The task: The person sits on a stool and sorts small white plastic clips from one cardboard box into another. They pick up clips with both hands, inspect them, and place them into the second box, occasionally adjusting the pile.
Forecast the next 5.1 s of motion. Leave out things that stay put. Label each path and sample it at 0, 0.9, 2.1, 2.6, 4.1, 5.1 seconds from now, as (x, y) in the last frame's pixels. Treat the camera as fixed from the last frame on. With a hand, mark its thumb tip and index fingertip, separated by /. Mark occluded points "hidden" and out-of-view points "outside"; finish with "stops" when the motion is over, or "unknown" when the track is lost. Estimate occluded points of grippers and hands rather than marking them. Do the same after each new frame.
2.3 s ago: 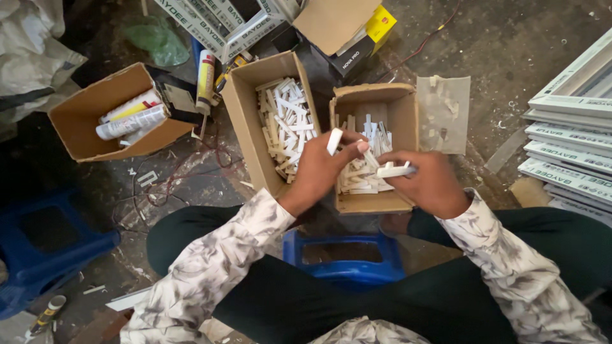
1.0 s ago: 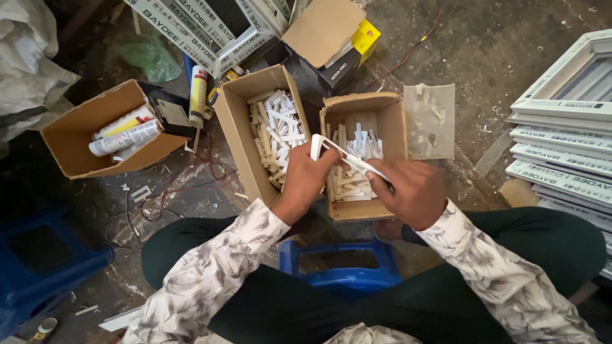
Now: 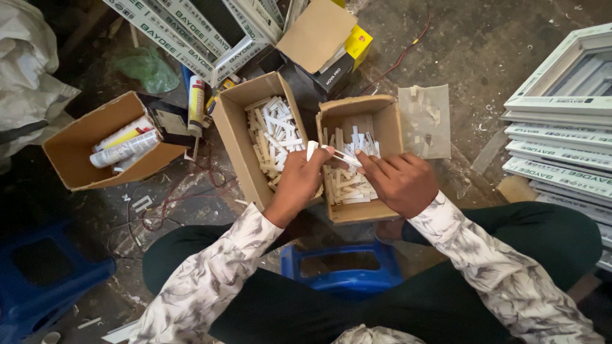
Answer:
white plastic clip: (312, 150) (328, 163) (304, 144) (307, 153) (310, 152) (324, 158)
white plastic clip: (352, 160) (353, 166) (351, 158) (352, 161) (336, 178) (345, 175)
left hand: (329, 149)/(343, 166) (343, 159)/(354, 182) (324, 142)/(345, 150) (328, 150)/(338, 163) (322, 139)/(341, 137) (327, 149)/(352, 142)
right hand: (364, 173)/(359, 151) (359, 177)/(356, 153) (379, 164)/(362, 160) (375, 167)/(361, 161) (351, 195)/(339, 183) (354, 190)/(355, 176)

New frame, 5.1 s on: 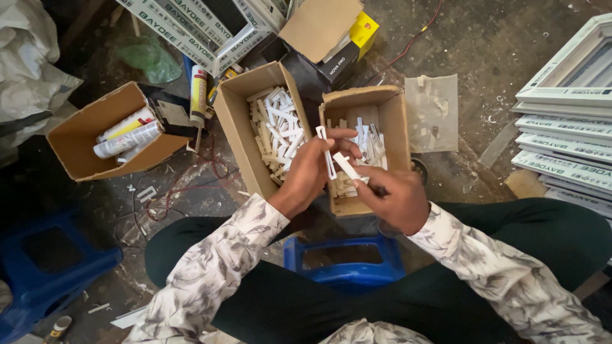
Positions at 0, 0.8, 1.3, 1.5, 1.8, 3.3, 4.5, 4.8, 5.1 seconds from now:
white plastic clip: (326, 151) (318, 139) (327, 144) (335, 157) (335, 163) (347, 151) (346, 159) (344, 155) (353, 156)
white plastic clip: (347, 168) (342, 177) (346, 175) (343, 172) (340, 172) (353, 156) (352, 163) (349, 158) (357, 158)
left hand: (329, 142)/(355, 134) (331, 156)/(354, 127) (338, 154)/(356, 130) (331, 141)/(365, 146) (327, 136)/(369, 155) (332, 140)/(343, 149) (331, 150)/(343, 149) (327, 146)/(339, 145) (331, 143)/(337, 147)
right hand: (356, 184)/(357, 170) (352, 191)/(350, 179) (351, 194)/(353, 181) (349, 188)/(350, 174) (346, 189)/(347, 175) (367, 166)/(358, 153) (366, 172)/(357, 156) (366, 167)/(356, 154) (374, 169)/(362, 156)

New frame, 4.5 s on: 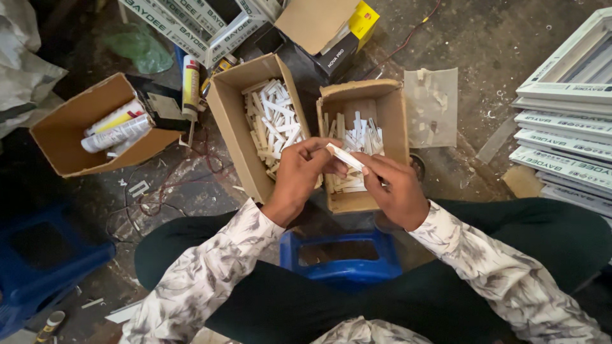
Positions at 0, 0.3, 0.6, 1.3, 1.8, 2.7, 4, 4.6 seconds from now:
bunch of white plastic clips: hidden hidden hidden hidden hidden (357, 167) (348, 152) (345, 148)
left hand: (329, 147)/(341, 146) (325, 143)/(337, 142) (329, 140)/(335, 145) (287, 148)/(274, 146) (281, 159)/(262, 151) (274, 175)/(255, 165) (345, 155)/(351, 141) (347, 144)/(358, 150)
right hand: (365, 171)/(355, 153) (365, 166)/(354, 152) (373, 167)/(361, 153) (389, 133)/(384, 119) (386, 138)/(384, 128) (341, 186)/(340, 173) (353, 185)/(348, 175) (360, 185)/(348, 172)

